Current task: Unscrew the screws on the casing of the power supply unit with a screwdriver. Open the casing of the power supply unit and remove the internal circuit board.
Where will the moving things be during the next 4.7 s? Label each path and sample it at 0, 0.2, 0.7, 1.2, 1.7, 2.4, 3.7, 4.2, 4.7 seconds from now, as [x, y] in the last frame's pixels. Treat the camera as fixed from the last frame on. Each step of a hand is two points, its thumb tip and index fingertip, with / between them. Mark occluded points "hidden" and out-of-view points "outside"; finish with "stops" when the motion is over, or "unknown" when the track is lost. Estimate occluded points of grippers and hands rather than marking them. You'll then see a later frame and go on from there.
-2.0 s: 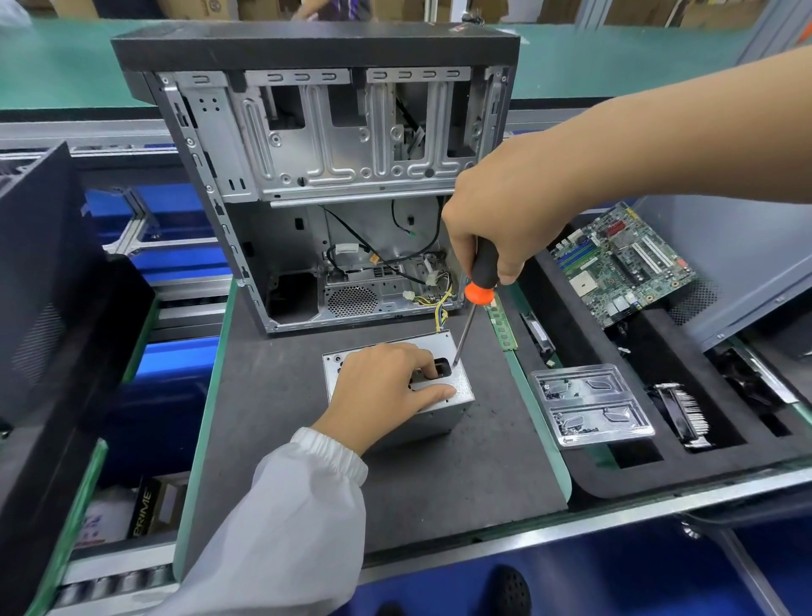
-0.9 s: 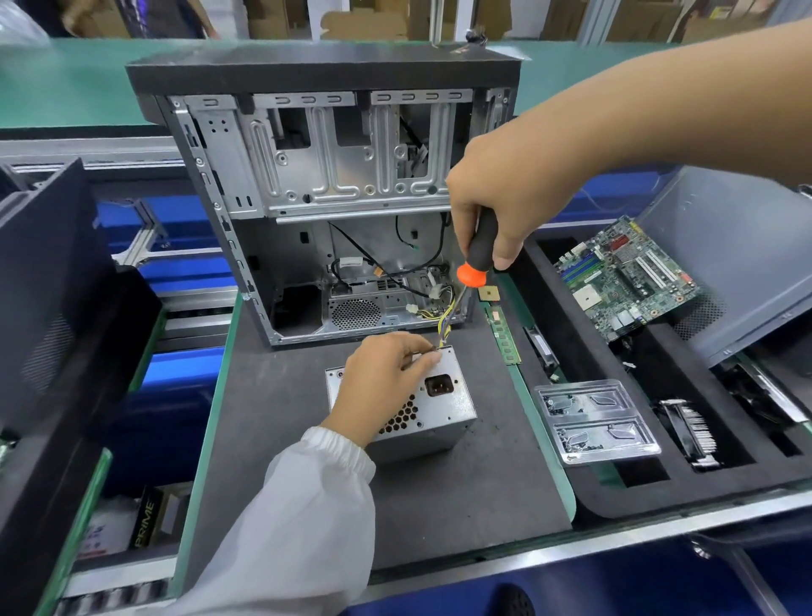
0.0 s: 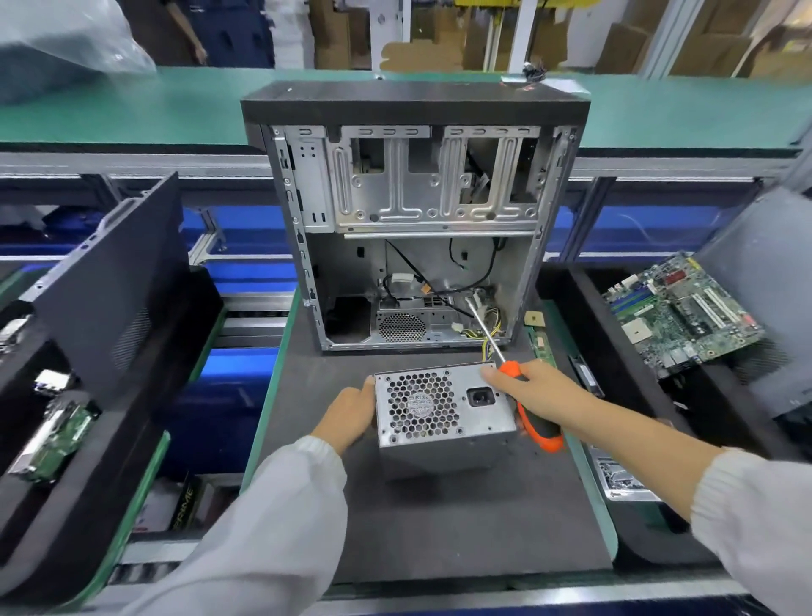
orange and black screwdriver: [514, 375] [508, 374] [494, 426] [498, 402] [486, 376] [538, 284] [414, 358] [374, 374] [387, 403]
power supply unit with circuit board: [444, 413] [437, 421] [412, 446] [429, 464] [429, 464] [435, 439] [500, 441] stops
gray U-shaped metal power supply cover: [443, 457] [431, 380] [415, 414] [421, 405] [414, 339] [443, 303] [360, 391] [346, 397] [357, 390]
left hand: [375, 372]/[368, 417] [361, 383]/[361, 419] [363, 399]/[378, 428] [357, 390]/[355, 430] [349, 311]/[336, 348] [382, 408]/[389, 438] [308, 401]/[297, 426] [315, 450]/[336, 434] [339, 468]/[368, 446]
right hand: [480, 372]/[522, 393] [474, 377]/[512, 406] [462, 420]/[456, 422] [473, 405]/[490, 435] [440, 419]/[472, 319] [518, 315]/[524, 310] [409, 373]/[416, 367] [372, 383]/[366, 378] [374, 417]/[374, 421]

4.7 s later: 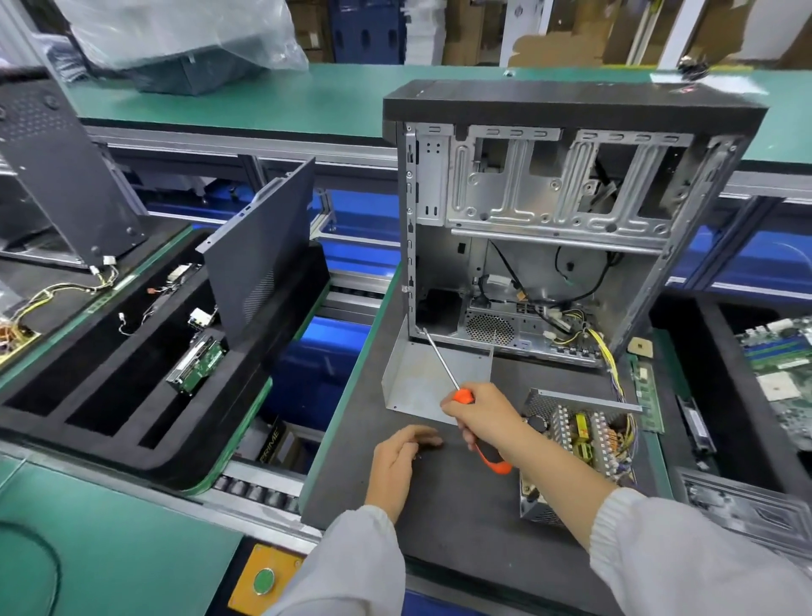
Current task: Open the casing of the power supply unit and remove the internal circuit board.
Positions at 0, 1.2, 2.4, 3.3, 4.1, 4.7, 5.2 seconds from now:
orange and black screwdriver: [464, 399] [554, 392] [581, 405] [664, 370] [693, 395] [729, 415] [777, 405]
left hand: [408, 448]/[438, 435] [434, 475]/[451, 463] [466, 449]/[461, 450] [565, 416]/[566, 407] [588, 495]/[578, 482] [592, 488]/[582, 488] [584, 472]/[584, 483]
right hand: [449, 408]/[449, 412] [525, 390]/[518, 393] [569, 422]/[569, 409] [644, 357]/[654, 351] [695, 361]/[697, 376] [730, 379]/[732, 396] [729, 393]/[750, 396]

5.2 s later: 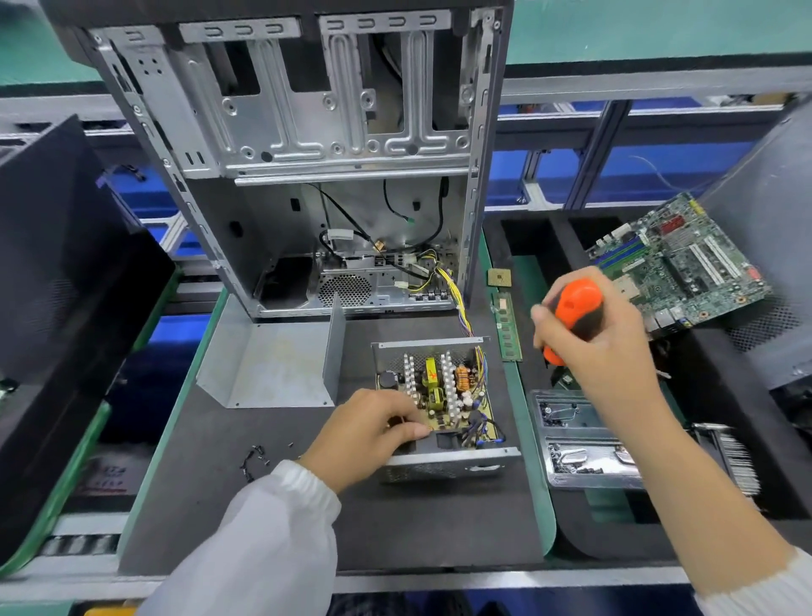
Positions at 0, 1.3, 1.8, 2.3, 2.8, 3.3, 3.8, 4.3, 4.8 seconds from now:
orange and black screwdriver: [572, 312] [454, 335] [519, 399] [506, 425] [508, 425] [505, 426] [518, 377] [360, 303] [323, 303]
black cooling fan: hidden [418, 391] [442, 354] [433, 354] [431, 354] [429, 355] [429, 346] [270, 318] [282, 343]
left hand: [427, 424]/[424, 437] [409, 404]/[409, 374] [432, 347]/[433, 341] [420, 342]/[419, 343] [415, 344]/[421, 351] [416, 349]/[414, 360] [417, 339]/[409, 342] [250, 305]/[242, 317] [256, 322]/[256, 315]
right hand: [531, 309]/[549, 309] [417, 369]/[433, 361] [507, 415]/[506, 410] [505, 427]/[497, 427] [496, 438]/[492, 430] [496, 438]/[498, 435] [492, 387]/[501, 384] [348, 306]/[351, 299] [304, 319]/[321, 311]

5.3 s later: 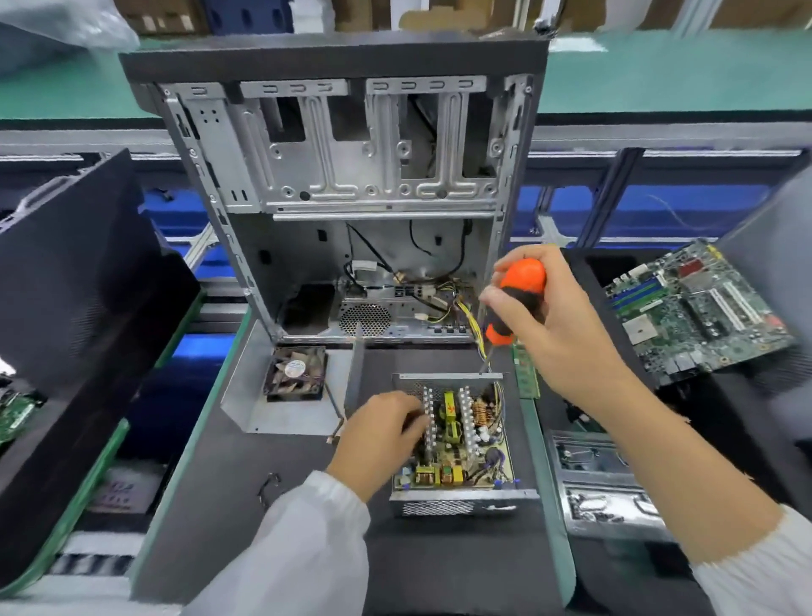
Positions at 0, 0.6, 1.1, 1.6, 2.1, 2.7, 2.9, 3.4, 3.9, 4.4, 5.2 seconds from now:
orange and black screwdriver: [511, 309] [454, 332] [398, 338] [400, 341] [402, 342] [390, 390] [389, 392] [385, 401] [381, 418] [386, 414] [383, 422]
power supply unit with circuit board: [459, 442] [453, 443] [455, 453] [455, 453] [455, 451] [453, 464] [452, 465] [450, 467] [449, 462] [453, 468] [450, 462]
left hand: [428, 409]/[422, 413] [381, 429]/[386, 406] [383, 425]/[387, 383] [389, 424]/[392, 385] [378, 441]/[394, 410] [381, 470]/[391, 459] [381, 472]/[391, 461] [382, 475]/[391, 464] [382, 479]/[392, 469] [398, 480]/[399, 476] [406, 464]/[412, 454]
right hand: [486, 291]/[495, 271] [440, 308]/[447, 293] [380, 325]/[387, 309] [384, 329]/[392, 314] [389, 321]/[392, 309] [374, 383]/[376, 367] [372, 389]/[374, 371] [365, 400]/[367, 380] [354, 435]/[357, 414] [364, 419]/[363, 400] [356, 438]/[357, 413]

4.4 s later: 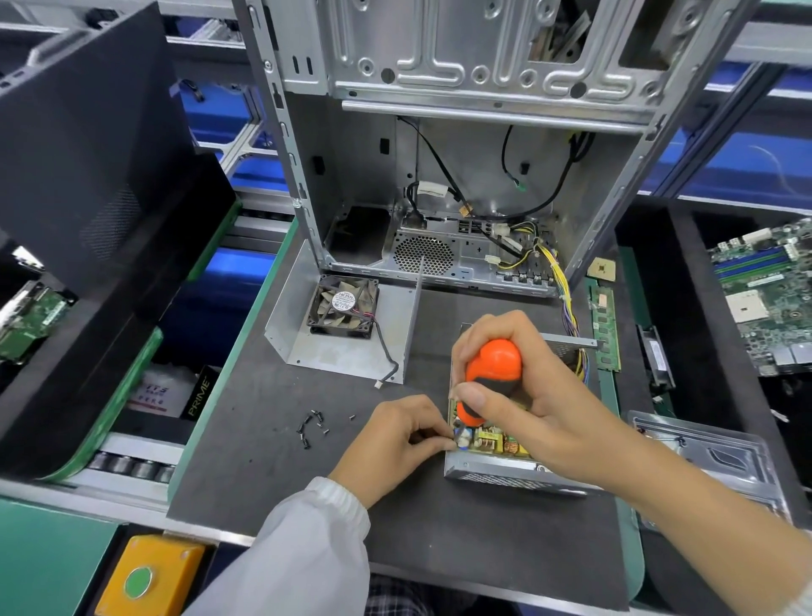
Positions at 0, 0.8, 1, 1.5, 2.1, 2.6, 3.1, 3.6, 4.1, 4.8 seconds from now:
orange and black screwdriver: [488, 381] [484, 391] [496, 403] [493, 420] [488, 429] [490, 385] [484, 402] [473, 407] stops
left hand: [455, 440]/[455, 436] [481, 433]/[499, 427] [501, 432]/[510, 430] [504, 436]/[531, 433] [489, 433]/[507, 426] [503, 431]/[521, 405] [497, 418]/[521, 393] [506, 426]/[523, 417] [505, 419]/[504, 401] [509, 418]/[513, 405]
right hand: [458, 384]/[458, 359] [451, 408]/[447, 374] [441, 409]/[490, 371] [514, 419]/[444, 404] [445, 404]/[435, 366] [479, 406]/[501, 375] [477, 375]/[476, 352] [457, 368]/[470, 346] [459, 360]/[469, 339] [459, 372]/[459, 346]

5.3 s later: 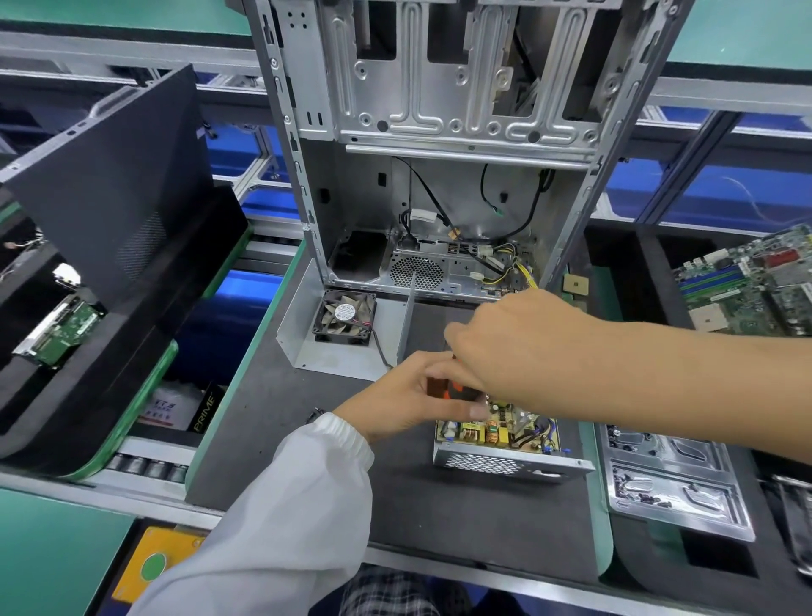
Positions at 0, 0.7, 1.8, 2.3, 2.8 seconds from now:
orange and black screwdriver: [457, 390] [454, 392] [476, 366] [463, 387] [467, 383]
right hand: [447, 355]/[464, 349] [446, 359]/[465, 341] [437, 395]/[461, 333] [460, 365]/[452, 348] [460, 418]/[436, 354]

